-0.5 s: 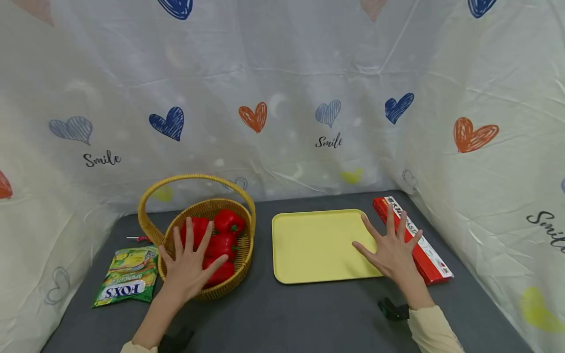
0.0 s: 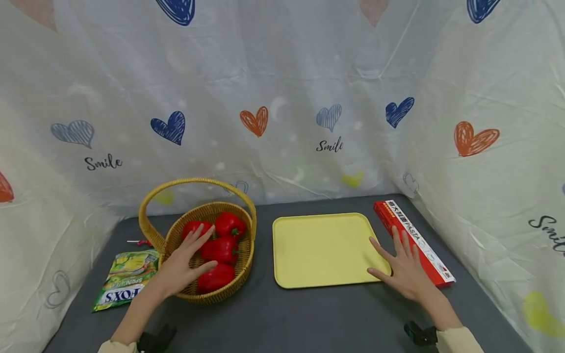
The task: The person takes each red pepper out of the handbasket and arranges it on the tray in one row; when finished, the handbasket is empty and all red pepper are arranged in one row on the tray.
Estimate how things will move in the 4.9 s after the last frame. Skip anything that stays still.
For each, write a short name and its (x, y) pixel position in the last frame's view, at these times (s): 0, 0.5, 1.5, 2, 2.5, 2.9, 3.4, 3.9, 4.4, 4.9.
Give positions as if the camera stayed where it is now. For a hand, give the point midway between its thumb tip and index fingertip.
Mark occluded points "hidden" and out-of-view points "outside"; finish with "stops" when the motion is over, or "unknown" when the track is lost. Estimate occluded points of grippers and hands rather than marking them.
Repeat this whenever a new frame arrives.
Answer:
red bell pepper: (220, 250) (221, 249) (224, 246) (224, 247) (221, 239) (218, 240) (265, 251) (319, 245) (335, 225) (348, 221)
left hand: (213, 245) (221, 246) (231, 247) (227, 244) (213, 234) (206, 234) (255, 246) (311, 239) (328, 219) (343, 215)
right hand: (368, 254) (378, 278) (381, 278) (382, 279) (383, 279) (382, 279) (382, 279) (382, 279) (383, 281) (386, 284)

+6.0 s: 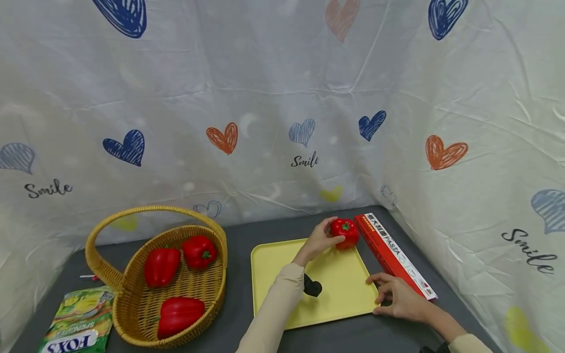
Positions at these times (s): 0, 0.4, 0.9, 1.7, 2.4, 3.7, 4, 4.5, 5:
red bell pepper: (162, 267) (162, 267) (162, 267) (162, 267) (156, 267) (169, 270) (165, 270) (162, 271) (196, 278)
left hand: (340, 227) (339, 229) (330, 224) (229, 259) (147, 253) (165, 261) (161, 262) (158, 264) (191, 272)

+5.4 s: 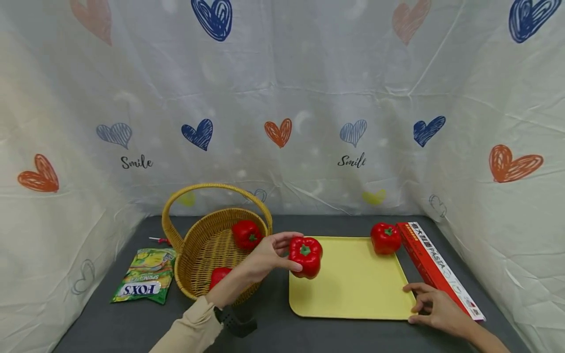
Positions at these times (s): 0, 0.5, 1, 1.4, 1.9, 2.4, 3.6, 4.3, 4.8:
red bell pepper: (305, 257) (328, 249) (338, 237) (351, 233) (358, 234) stops
left hand: (301, 249) (325, 242) (337, 231) (350, 228) (358, 229) (357, 230) (325, 247) (248, 229) (245, 233)

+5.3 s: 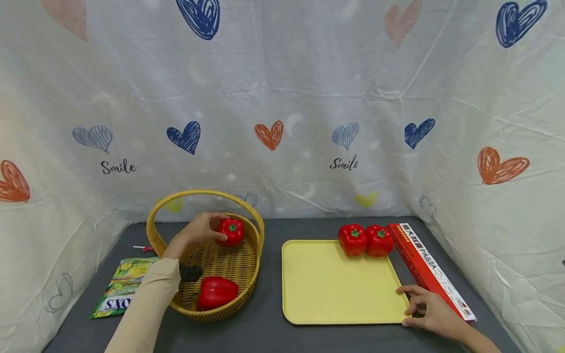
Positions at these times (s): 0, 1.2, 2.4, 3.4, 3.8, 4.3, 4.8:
red bell pepper: (230, 232) (226, 245) (311, 265) (325, 242) stops
left hand: (227, 228) (216, 241) (305, 258) (321, 235) stops

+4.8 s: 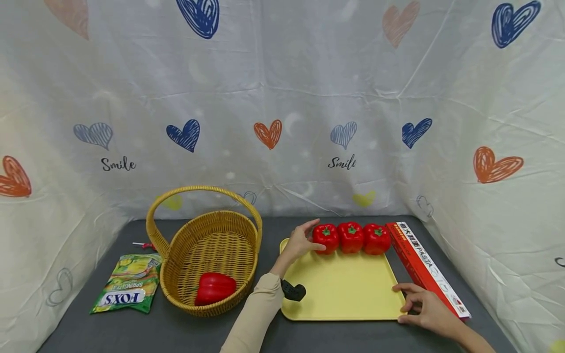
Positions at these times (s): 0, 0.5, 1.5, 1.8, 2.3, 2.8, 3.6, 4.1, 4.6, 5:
red bell pepper: (215, 288) (215, 288) (223, 282) (229, 278) (233, 271) (240, 249) (241, 247) (230, 253) (276, 263) (302, 251)
left hand: (322, 234) (293, 269) (224, 273) (233, 267) (231, 263) (234, 237) (239, 242) (228, 246) (274, 255) (302, 245)

